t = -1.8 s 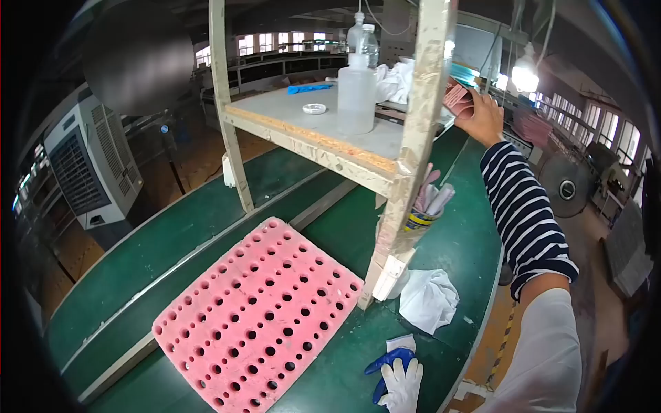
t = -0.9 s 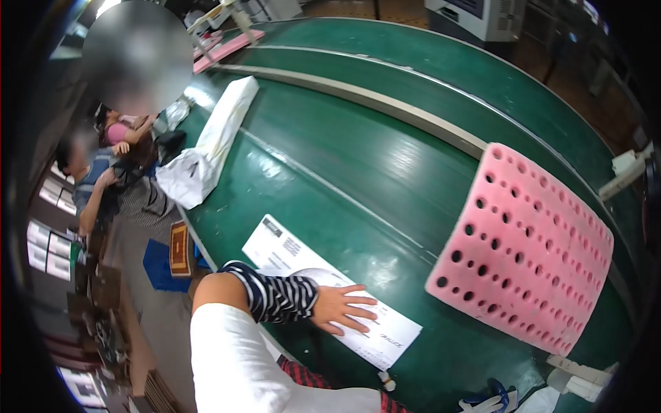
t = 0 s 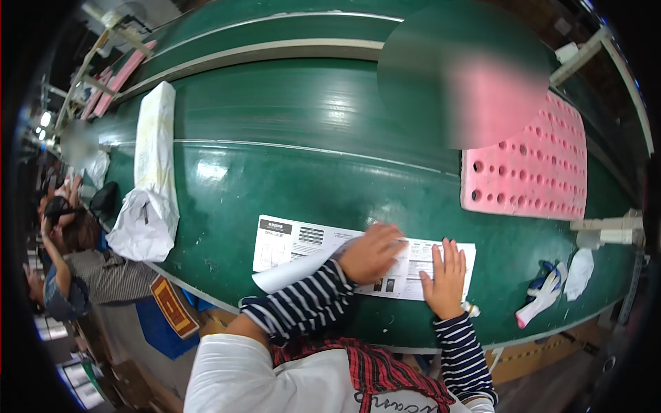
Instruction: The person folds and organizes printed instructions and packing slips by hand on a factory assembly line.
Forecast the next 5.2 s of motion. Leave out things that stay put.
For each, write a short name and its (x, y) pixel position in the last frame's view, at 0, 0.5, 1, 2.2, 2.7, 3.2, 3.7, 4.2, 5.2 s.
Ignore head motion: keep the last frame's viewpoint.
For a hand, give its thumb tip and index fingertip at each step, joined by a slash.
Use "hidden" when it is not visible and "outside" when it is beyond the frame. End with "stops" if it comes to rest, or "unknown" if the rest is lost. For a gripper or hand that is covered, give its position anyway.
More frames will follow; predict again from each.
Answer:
printed instruction sheet: (364, 258) (359, 267) (365, 296) (354, 305) (340, 296) (333, 301) (315, 317) (304, 308) (317, 306)
left hand: (392, 261)/(405, 244) (313, 235)/(313, 228) (304, 267)/(302, 260) (307, 323)/(311, 288) (308, 322)/(306, 289) (306, 323)/(303, 289) (255, 311)/(247, 285) (271, 303)/(262, 281) (281, 310)/(264, 281)
right hand: (422, 273)/(436, 246) (423, 271)/(436, 251) (327, 326)/(342, 297) (328, 331)/(341, 304) (330, 326)/(336, 295) (329, 326)/(331, 303) (331, 328)/(336, 310) (331, 326)/(332, 305) (331, 317)/(341, 279)

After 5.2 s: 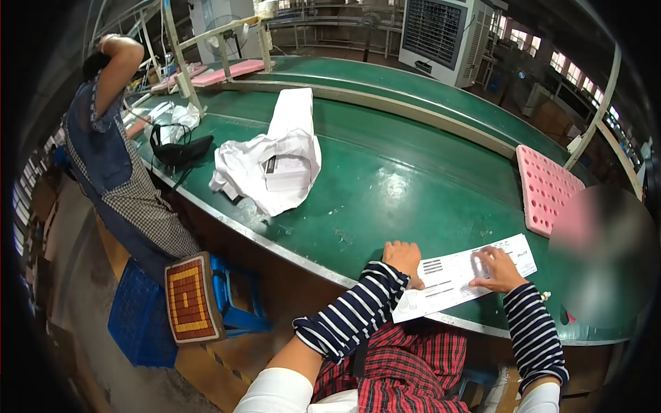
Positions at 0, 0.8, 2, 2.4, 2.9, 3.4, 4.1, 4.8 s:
printed instruction sheet: (460, 277) (404, 331) (397, 335) (380, 309) (469, 224) (422, 296) (445, 290) (432, 269)
left hand: (420, 287)/(407, 258) (352, 332)/(345, 310) (338, 301)/(346, 292) (364, 262)/(378, 260) (433, 274)/(420, 241) (411, 291)/(418, 292) (445, 309)/(453, 303) (418, 271)/(415, 260)
right hand: (470, 288)/(476, 255) (447, 324)/(465, 310) (413, 367)/(422, 338) (389, 340)/(399, 301) (487, 212)/(475, 207) (453, 294)/(446, 275) (448, 256)/(436, 259) (472, 255)/(456, 239)

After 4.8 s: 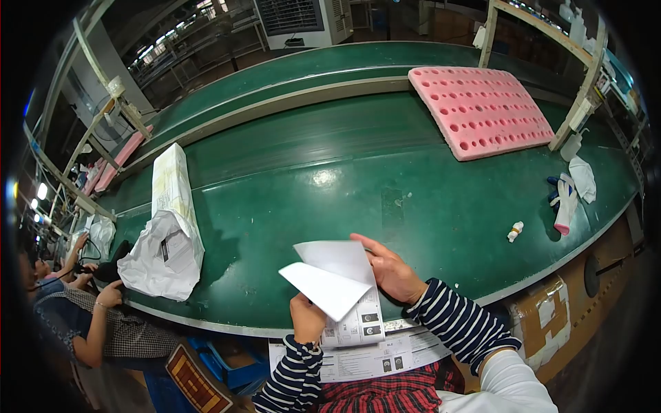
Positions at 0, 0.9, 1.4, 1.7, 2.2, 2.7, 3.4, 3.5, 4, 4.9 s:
printed instruction sheet: (339, 289) (354, 297) (358, 299) (358, 299) (356, 273) (356, 270) (355, 273) (356, 271) (354, 275) (349, 275)
left hand: (330, 293)/(323, 281) (323, 269)/(317, 271) (323, 266)/(319, 266) (322, 265)/(321, 266) (323, 237)/(320, 230) (361, 274)/(357, 246) unknown
right hand: (371, 263)/(351, 242) (359, 260)/(354, 258) (365, 254)/(360, 256) (366, 251)/(360, 255) (349, 222)/(353, 233) (361, 212)/(366, 205) (361, 369)/(352, 325) (353, 369)/(341, 329) (378, 357)/(378, 320) (376, 342)/(372, 318)

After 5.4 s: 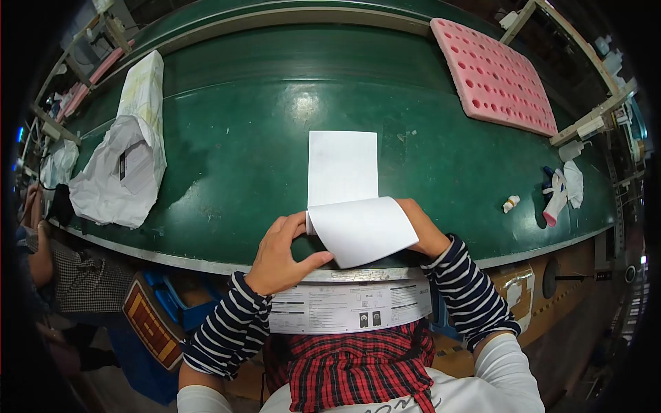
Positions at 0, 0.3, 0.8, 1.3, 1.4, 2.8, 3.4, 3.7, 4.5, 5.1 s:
printed instruction sheet: (349, 198) (348, 183) (343, 181) (370, 173) (373, 161) (322, 211) (313, 193) (313, 193) (318, 196) (322, 193)
left hand: (322, 250)/(310, 215) (319, 228)/(301, 193) (311, 217)/(296, 189) (335, 184)/(322, 172) (331, 177)/(321, 172) (285, 260)/(303, 232) (309, 231)/(292, 198) (312, 234)/(306, 212) (313, 232)/(312, 217) (316, 250)/(313, 215)
right hand: (373, 227)/(368, 216) (360, 195)/(357, 191) (373, 200)/(365, 184) (406, 95)/(391, 96) (415, 80)/(400, 82) (363, 245)/(357, 231) (346, 208)/(350, 181) (345, 209)/(346, 186) (349, 252)/(340, 218) (355, 240)/(345, 211)

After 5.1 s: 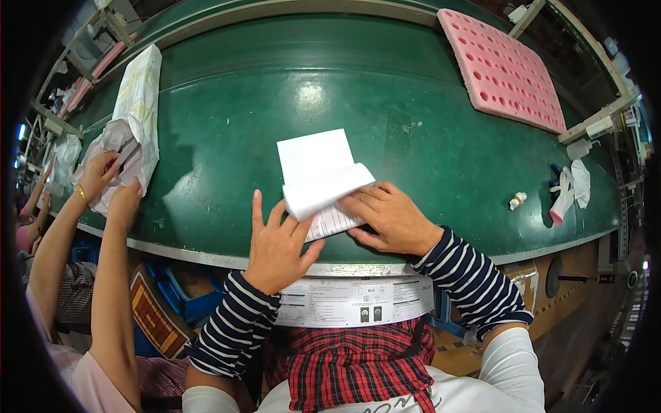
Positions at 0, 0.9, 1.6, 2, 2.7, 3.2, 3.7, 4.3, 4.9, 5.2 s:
printed instruction sheet: (322, 186) (313, 165) (320, 165) (313, 160) (324, 163) (319, 194) (337, 221) (358, 206) stops
left hand: (316, 244)/(313, 208) (296, 195)/(281, 197) (297, 192)/(292, 171) (293, 165)/(286, 146) (309, 184)/(292, 149) (320, 239)/(325, 215) (338, 282)/(327, 265) (314, 270)/(320, 257) (329, 282)/(340, 256) (332, 278)/(340, 258)
right hand: (356, 235)/(346, 205) (337, 177)/(341, 160) (336, 191)/(339, 163) (336, 155)/(340, 137) (348, 175)/(348, 142) (363, 185)/(362, 161) (356, 187)/(364, 173) (393, 167)/(400, 145) (369, 227)/(371, 169) (384, 282)/(368, 240)

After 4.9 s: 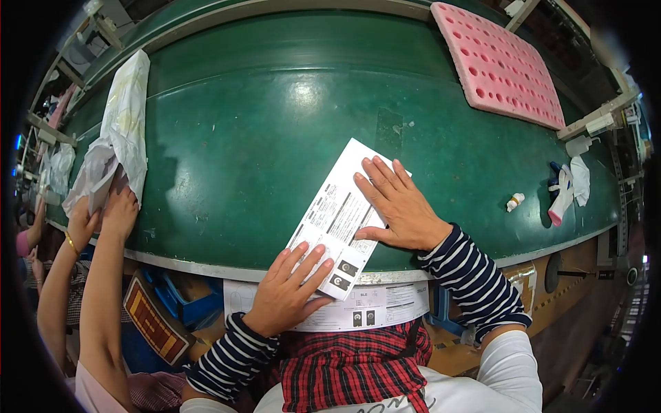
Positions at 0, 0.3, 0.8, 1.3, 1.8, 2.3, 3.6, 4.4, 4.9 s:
printed instruction sheet: (344, 217) (346, 213) (358, 238) (351, 196) (351, 196) (348, 196) (347, 190) (342, 160) (332, 162)
left hand: (318, 291)/(328, 266) (321, 287)/(328, 268) (317, 277)/(326, 253) (318, 248)/(322, 234) (324, 243)/(311, 244) (326, 243)/(307, 249) (328, 240)/(324, 196) (318, 182)/(324, 148) (324, 192)/(327, 151)
right hand: (358, 236)/(360, 175) (373, 293)/(355, 251) (388, 261)/(368, 244) (377, 243)/(378, 229) (378, 232)/(392, 233) (376, 228)/(396, 233) (374, 226)/(364, 196) (360, 172)/(377, 138) (344, 186)/(347, 142)

